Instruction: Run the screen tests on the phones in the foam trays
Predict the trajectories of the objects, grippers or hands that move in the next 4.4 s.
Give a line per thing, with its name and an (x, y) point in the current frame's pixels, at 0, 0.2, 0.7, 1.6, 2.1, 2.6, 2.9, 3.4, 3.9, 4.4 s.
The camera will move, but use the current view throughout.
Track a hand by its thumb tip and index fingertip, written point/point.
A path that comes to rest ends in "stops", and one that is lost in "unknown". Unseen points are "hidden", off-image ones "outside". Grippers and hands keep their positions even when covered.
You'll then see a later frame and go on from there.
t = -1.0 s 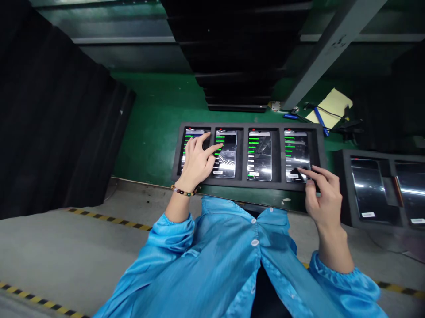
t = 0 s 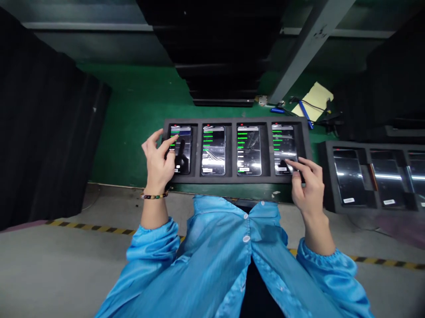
left hand: (171, 151)/(177, 137) (170, 151)/(178, 137) (170, 151)/(178, 138) (167, 155)/(163, 138) (170, 154)/(161, 137) (171, 154)/(162, 137) (170, 148)/(165, 134) (170, 154)/(173, 142) (161, 152)/(167, 145) (158, 152)/(157, 142)
right hand: (296, 173)/(287, 162) (295, 172)/(285, 162) (294, 169)/(287, 157) (229, 177)/(215, 167) (263, 169)/(254, 157) (299, 162)/(293, 148) (297, 159)/(298, 144) (298, 162)/(290, 151) (294, 171)/(285, 163) (257, 176)/(246, 166)

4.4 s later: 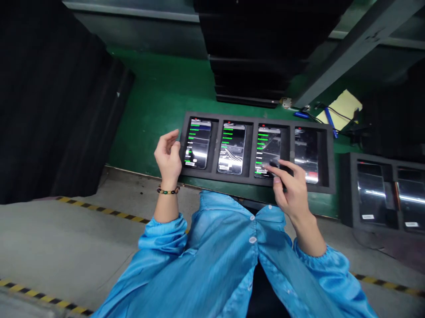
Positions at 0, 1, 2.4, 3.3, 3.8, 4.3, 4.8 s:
black foam tray with four phones: (255, 152) (257, 152) (410, 200) stops
black foam tray with notched slots: hidden hidden outside hidden (281, 120) (238, 162) (252, 157)
black smartphone: hidden hidden hidden hidden outside (183, 156) (201, 147)
black smartphone: hidden hidden hidden hidden (241, 80) (220, 159) (233, 154)
black smartphone: hidden hidden hidden hidden (297, 135) (255, 163) (268, 158)
black smartphone: hidden hidden hidden hidden (410, 202) (301, 168) (309, 159)
left hand: (177, 143)/(178, 133) (186, 146)/(182, 133) (356, 171)/(349, 163) unknown
right hand: (276, 179)/(265, 168) (333, 177)/(341, 165) outside outside/(360, 160) (375, 208)/(353, 187) (316, 171)/(314, 158) (294, 168)/(315, 152)

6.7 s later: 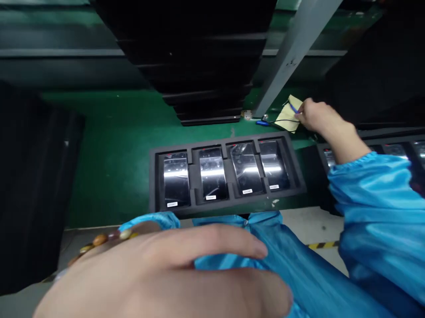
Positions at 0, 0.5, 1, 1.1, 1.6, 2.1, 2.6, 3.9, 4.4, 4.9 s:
blue pen: (295, 110) (306, 144) (323, 194) (322, 193) (316, 192) (316, 192) (327, 186) (286, 195) (294, 179) (251, 195)

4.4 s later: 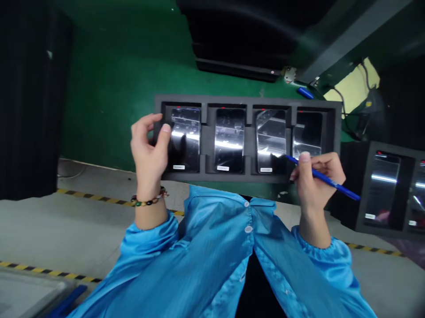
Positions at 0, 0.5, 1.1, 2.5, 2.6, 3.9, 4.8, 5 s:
black smartphone: (308, 141) (308, 141) (308, 141) (308, 141) (308, 141) (308, 141) (310, 147) (311, 155)
blue pen: (323, 178) (259, 180) (261, 180) (214, 180) (216, 179) (323, 95) (320, 101) (320, 101)
left hand: (167, 126)/(160, 116) (171, 130)/(161, 116) (171, 130)/(160, 116) (170, 137)/(157, 121) (171, 136)/(159, 121) (164, 136)/(153, 119) (191, 131)/(190, 109) (190, 138)/(190, 117)
right hand: (298, 156)/(305, 170) (241, 165)/(254, 180) (244, 164)/(257, 180) (195, 168)/(210, 181) (196, 167)/(210, 181) (333, 96)/(338, 87) (301, 147)/(322, 136) (303, 155)/(323, 143)

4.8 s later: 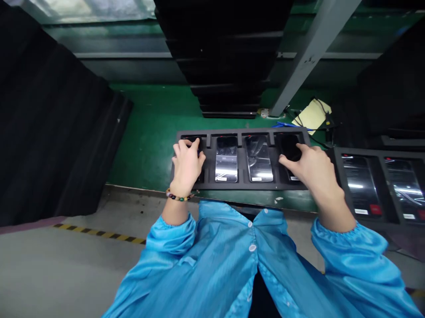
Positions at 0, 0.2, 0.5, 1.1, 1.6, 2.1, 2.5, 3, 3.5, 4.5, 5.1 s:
black smartphone: (226, 159) (226, 159) (226, 159) (224, 157) (222, 168) (216, 165) stops
black smartphone: (259, 158) (259, 158) (259, 158) (258, 157) (259, 168) (247, 169) stops
black smartphone: (291, 156) (294, 162) (291, 164) (289, 167) stops
left hand: (200, 154)/(199, 140) (200, 158)/(199, 145) (210, 158)/(209, 147) (235, 151)/(235, 135) (235, 163)/(233, 149) (213, 166)/(210, 151) (219, 183)/(220, 166) (241, 188)/(239, 170) (221, 200)/(220, 180) (197, 166)/(194, 152) (207, 182)/(207, 167)
right hand: (282, 156)/(298, 147) (285, 162)/(300, 152) (282, 163)/(294, 153) (249, 157)/(261, 148) (251, 170)/(264, 158) (287, 177)/(289, 161) (265, 186)/(269, 166) (248, 185)/(246, 171) (267, 198)/(261, 182) (294, 178)/(290, 163) (270, 192)/(265, 175)

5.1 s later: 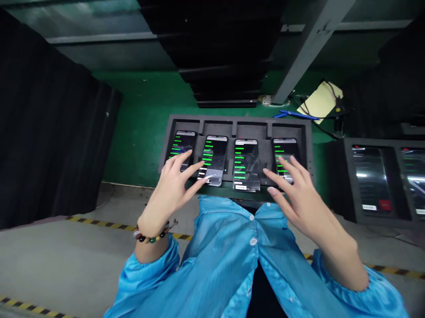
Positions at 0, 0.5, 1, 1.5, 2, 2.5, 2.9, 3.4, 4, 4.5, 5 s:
black cable: (332, 93) (332, 93) (332, 93) (332, 93) (332, 93) (325, 94) (323, 88) (404, 45) (401, 216) (365, 203) hidden
left hand: (204, 180)/(204, 164) (208, 159)/(215, 149) (198, 173)/(210, 162) (203, 165)/(212, 154) (204, 160)/(214, 149) (191, 165)/(199, 153) (182, 168)/(189, 156) (188, 165)/(194, 154) (266, 171)/(276, 166) (274, 167)/(284, 165) (314, 180)/(320, 175)
right hand: (270, 191)/(265, 172) (250, 162)/(245, 153) (262, 181)/(249, 168) (258, 167)/(248, 156) (259, 161)/(248, 150) (299, 105)/(315, 114) (320, 88)/(325, 100) (421, 29)/(393, 56) outside/(389, 202) (368, 204)/(339, 197) unknown

